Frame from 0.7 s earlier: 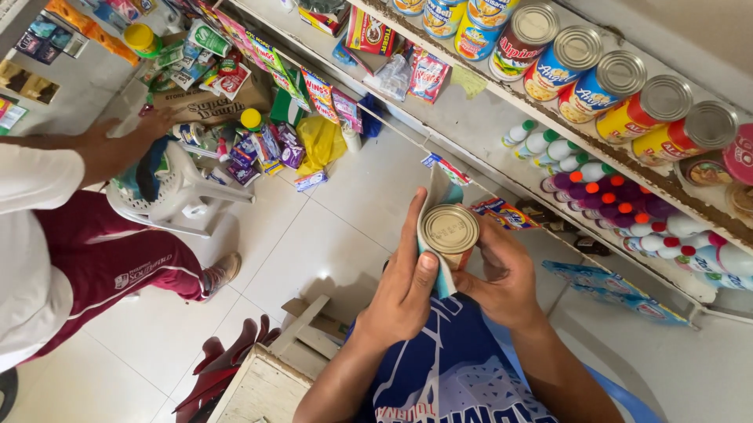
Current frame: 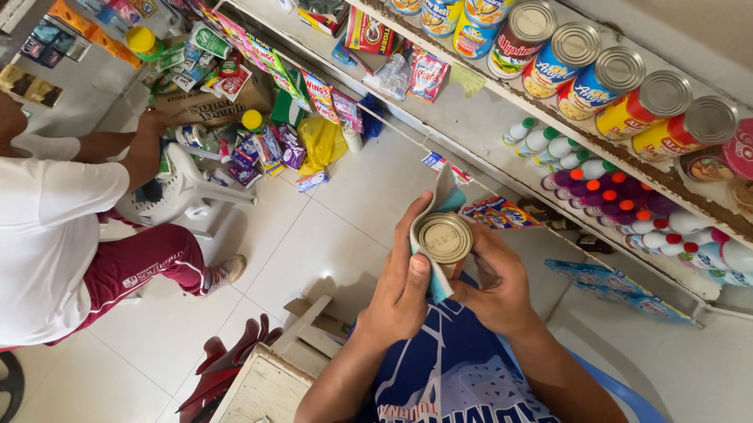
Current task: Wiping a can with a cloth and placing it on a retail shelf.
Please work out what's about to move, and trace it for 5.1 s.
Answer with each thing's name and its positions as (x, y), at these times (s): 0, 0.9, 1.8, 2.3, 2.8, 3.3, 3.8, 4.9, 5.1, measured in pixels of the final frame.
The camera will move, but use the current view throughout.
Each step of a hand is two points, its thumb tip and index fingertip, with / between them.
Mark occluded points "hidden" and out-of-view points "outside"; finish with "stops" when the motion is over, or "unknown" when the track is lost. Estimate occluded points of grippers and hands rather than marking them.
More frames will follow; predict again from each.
red corned beef can: (446, 242) (443, 234) (462, 236) (440, 246) (445, 248) (461, 223) (459, 221) (494, 198) (497, 187)
blue and grey cloth: (431, 239) (430, 237) (447, 228) (425, 246) (427, 239) (437, 244) (435, 220) (435, 213) (433, 212)
left hand: (417, 257)/(423, 192) (419, 252)/(416, 190) (436, 247)/(458, 208) (417, 244)/(436, 204) (406, 250)/(448, 234) (422, 245)/(430, 189) (428, 233)/(423, 178) (412, 224)/(418, 181) (409, 226)/(416, 183)
right hand: (437, 289)/(446, 228) (437, 275)/(450, 214) (442, 266)/(464, 203) (424, 277)/(439, 216) (433, 260)/(446, 217) (452, 260)/(467, 205) (445, 267)/(458, 207) (522, 195)/(489, 171) (532, 177)/(490, 152)

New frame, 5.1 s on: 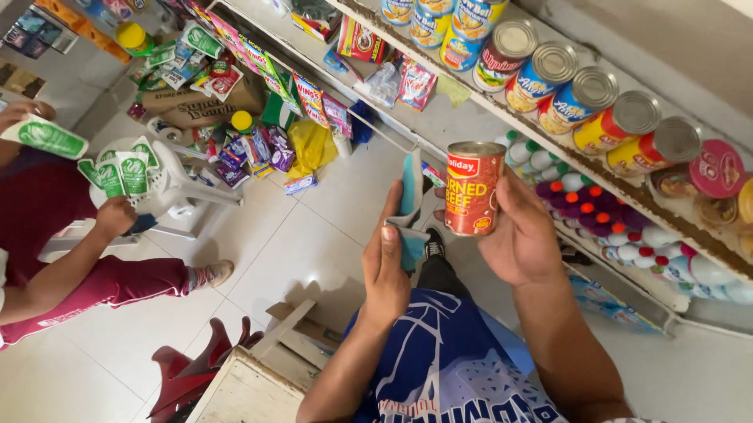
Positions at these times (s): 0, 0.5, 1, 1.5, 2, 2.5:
red corned beef can: (473, 189) (467, 182) (459, 191) (459, 197) (507, 120) outside
left hand: (385, 224)/(395, 182) (387, 221)/(395, 177) (381, 227)/(392, 183) (387, 227)/(398, 185) (393, 235)/(410, 197) (400, 226)/(412, 195)
right hand: (506, 180)/(468, 154) (481, 186)/(458, 153) (482, 186)/(452, 162) (480, 192)/(451, 168) (504, 149)/(536, 67) outside

